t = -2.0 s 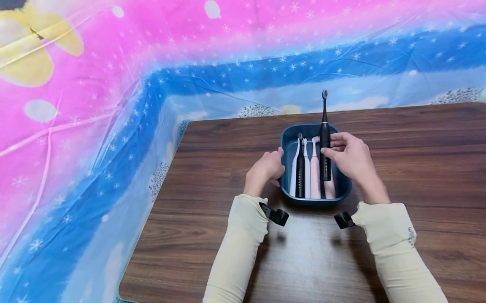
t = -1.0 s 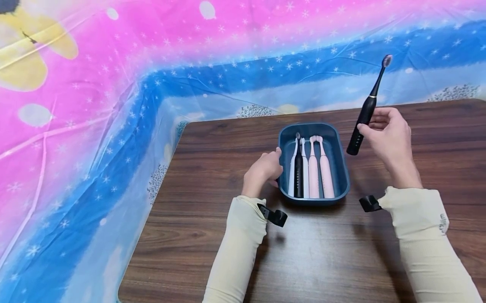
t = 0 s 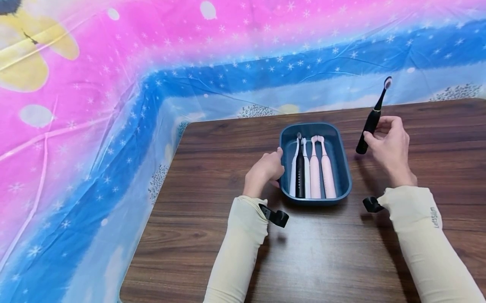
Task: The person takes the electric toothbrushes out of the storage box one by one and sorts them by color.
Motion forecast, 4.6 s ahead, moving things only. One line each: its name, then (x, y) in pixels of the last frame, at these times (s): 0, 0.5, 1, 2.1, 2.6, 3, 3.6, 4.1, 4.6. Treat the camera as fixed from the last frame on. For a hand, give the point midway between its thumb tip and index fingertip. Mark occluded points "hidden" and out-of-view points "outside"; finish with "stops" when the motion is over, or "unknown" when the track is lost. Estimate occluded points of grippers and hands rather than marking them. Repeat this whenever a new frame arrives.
right hand: (361, 127) (359, 129) (359, 130) (363, 132) (374, 128) (363, 129) (322, 139) (303, 155) (296, 161)

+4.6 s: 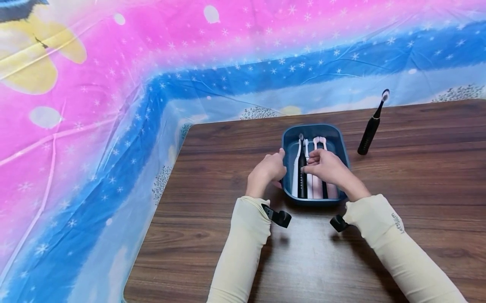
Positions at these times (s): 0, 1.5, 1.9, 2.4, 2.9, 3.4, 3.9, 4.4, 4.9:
all-black electric toothbrush: (302, 166) (295, 166) (295, 166) (297, 162) (306, 153) (321, 144) (340, 137) (371, 124) (398, 123)
right hand: (298, 162) (289, 162) (287, 167) (289, 158) (299, 151) (313, 144) (332, 138) (359, 130) (383, 127)

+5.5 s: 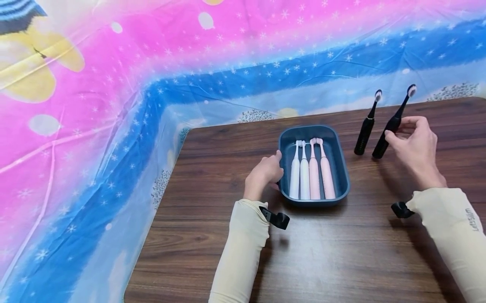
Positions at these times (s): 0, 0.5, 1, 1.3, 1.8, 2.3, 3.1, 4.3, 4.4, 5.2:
right hand: (381, 127) (377, 126) (377, 126) (377, 126) (382, 127) (392, 126) (347, 136) (289, 163) (287, 164) (285, 165)

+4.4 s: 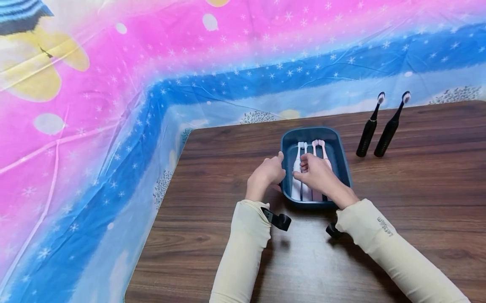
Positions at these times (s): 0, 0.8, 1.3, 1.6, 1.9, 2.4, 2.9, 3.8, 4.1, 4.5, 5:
white electric toothbrush: (297, 169) (297, 169) (296, 169) (295, 169) (296, 170) (295, 170) (294, 169) (293, 166) (293, 164) (298, 158) (305, 147)
right hand: (290, 165) (287, 166) (285, 171) (284, 168) (283, 167) (283, 167) (284, 165) (284, 164) (284, 159) (291, 151) (297, 141)

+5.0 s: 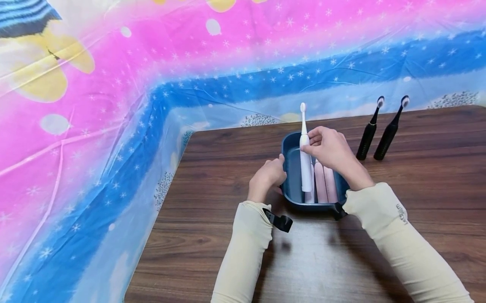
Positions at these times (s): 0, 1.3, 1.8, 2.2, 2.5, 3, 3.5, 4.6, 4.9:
white electric toothbrush: (305, 149) (362, 127) (375, 131) (376, 143) (375, 149) (372, 155) stops
right hand: (298, 143) (352, 124) (366, 130) (367, 143) (367, 149) (364, 155) (363, 158) (366, 168) (346, 176)

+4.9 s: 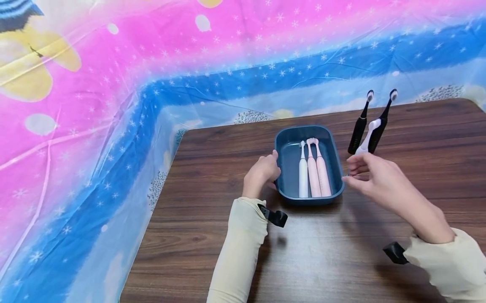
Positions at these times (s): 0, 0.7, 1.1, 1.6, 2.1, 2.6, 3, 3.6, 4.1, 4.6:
white electric toothbrush: (303, 169) (303, 169) (301, 168) (291, 168) (289, 169) (289, 170) (292, 166) (296, 157) (301, 153) (311, 158)
right hand: (337, 170) (299, 168) (291, 174) (285, 176) (283, 178) (282, 178) (284, 172) (289, 160) (295, 159) (305, 166)

